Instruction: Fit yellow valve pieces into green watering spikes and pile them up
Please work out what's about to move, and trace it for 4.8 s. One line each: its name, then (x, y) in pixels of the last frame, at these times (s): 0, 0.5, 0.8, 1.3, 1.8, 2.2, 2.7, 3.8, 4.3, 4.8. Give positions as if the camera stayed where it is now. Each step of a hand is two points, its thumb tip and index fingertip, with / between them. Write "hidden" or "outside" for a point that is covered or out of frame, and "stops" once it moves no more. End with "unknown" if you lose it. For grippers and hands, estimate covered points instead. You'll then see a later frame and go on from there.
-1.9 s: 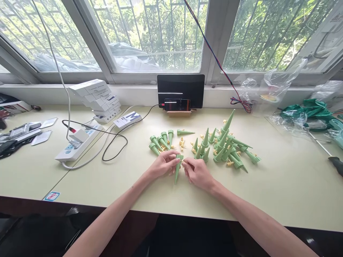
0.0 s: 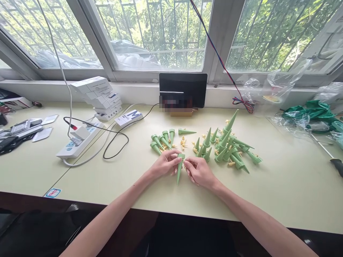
left hand: (183, 159)/(183, 157) (183, 160)/(183, 158) (183, 158)/(183, 156) (182, 155)/(181, 153) (178, 154)/(178, 154) (178, 154)/(179, 153) (174, 149)/(175, 151) (176, 147)/(178, 149) (174, 145)/(176, 147) (180, 146)/(179, 148)
right hand: (184, 161)/(189, 172) (183, 161)/(189, 171) (183, 160)/(189, 170) (184, 157)/(186, 167) (185, 159)/(184, 167) (182, 166)/(181, 171) (184, 164)/(183, 171) (183, 164)/(184, 172) (183, 163)/(184, 172) (185, 160)/(183, 162)

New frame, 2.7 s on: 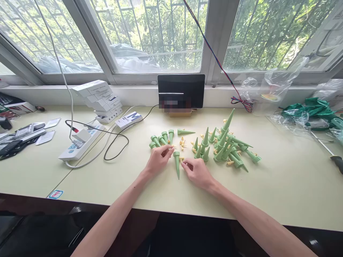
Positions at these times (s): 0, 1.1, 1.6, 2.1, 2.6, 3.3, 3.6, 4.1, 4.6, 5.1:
yellow valve body: (182, 159) (182, 159) (182, 159) (182, 159) (182, 159) (182, 159) (181, 159) (181, 160) (179, 152) (180, 153)
small yellow valve screw: hidden hidden hidden (177, 145) (184, 154) stops
left hand: (173, 150)/(174, 152) (175, 147)/(177, 149) (173, 145)/(176, 148) (179, 147)/(178, 149) (184, 154)/(184, 156) (181, 148)/(179, 153) (181, 152)/(177, 154) (181, 155)/(177, 156) (180, 147)/(178, 150) (180, 148)/(178, 151)
right hand: (183, 164)/(182, 171) (182, 164)/(183, 172) (182, 163)/(184, 172) (184, 160)/(182, 163) (184, 158)/(182, 157) (188, 156)/(187, 163) (186, 157)/(184, 160) (186, 158)/(184, 158) stops

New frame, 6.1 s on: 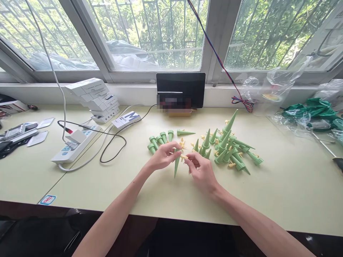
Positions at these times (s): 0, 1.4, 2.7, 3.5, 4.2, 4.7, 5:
right hand: (187, 160)/(185, 160) (185, 159)/(185, 161) (188, 158)/(187, 162) (188, 158)/(188, 161) (189, 157)/(190, 165) stops

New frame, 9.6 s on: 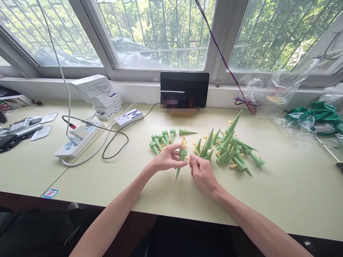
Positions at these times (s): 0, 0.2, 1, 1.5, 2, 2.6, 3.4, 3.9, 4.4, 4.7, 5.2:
right hand: (191, 156)/(193, 169) (190, 156)/(192, 169) (189, 158)/(188, 164) (190, 157)/(191, 168) (187, 159)/(187, 162) (189, 158)/(190, 168) (188, 157)/(193, 169) (188, 156)/(193, 168) (188, 156)/(193, 167) (188, 156)/(192, 167) (188, 155)/(189, 166)

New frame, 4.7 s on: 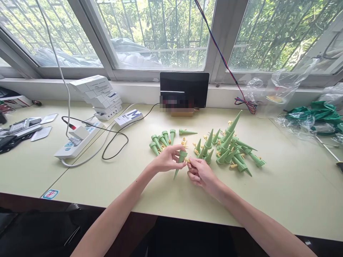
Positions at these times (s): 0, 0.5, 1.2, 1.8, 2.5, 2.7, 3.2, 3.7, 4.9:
green watering spike: (180, 162) (179, 159) (181, 160) (181, 159) (182, 154) (183, 151) (173, 135) (199, 118) (203, 132)
left hand: (186, 165)/(187, 157) (188, 162)/(186, 153) (188, 163)/(187, 154) (189, 159)/(188, 152) (186, 159)/(193, 157) (186, 155)/(187, 156) (177, 131)/(175, 131) (205, 111)/(199, 116) (213, 135)/(207, 137)
right hand: (188, 156)/(192, 167) (188, 155)/(189, 167) (188, 158)/(191, 168) (189, 156)/(190, 166) (191, 154)/(194, 167) (192, 153)/(190, 166) (184, 159)/(185, 173) stops

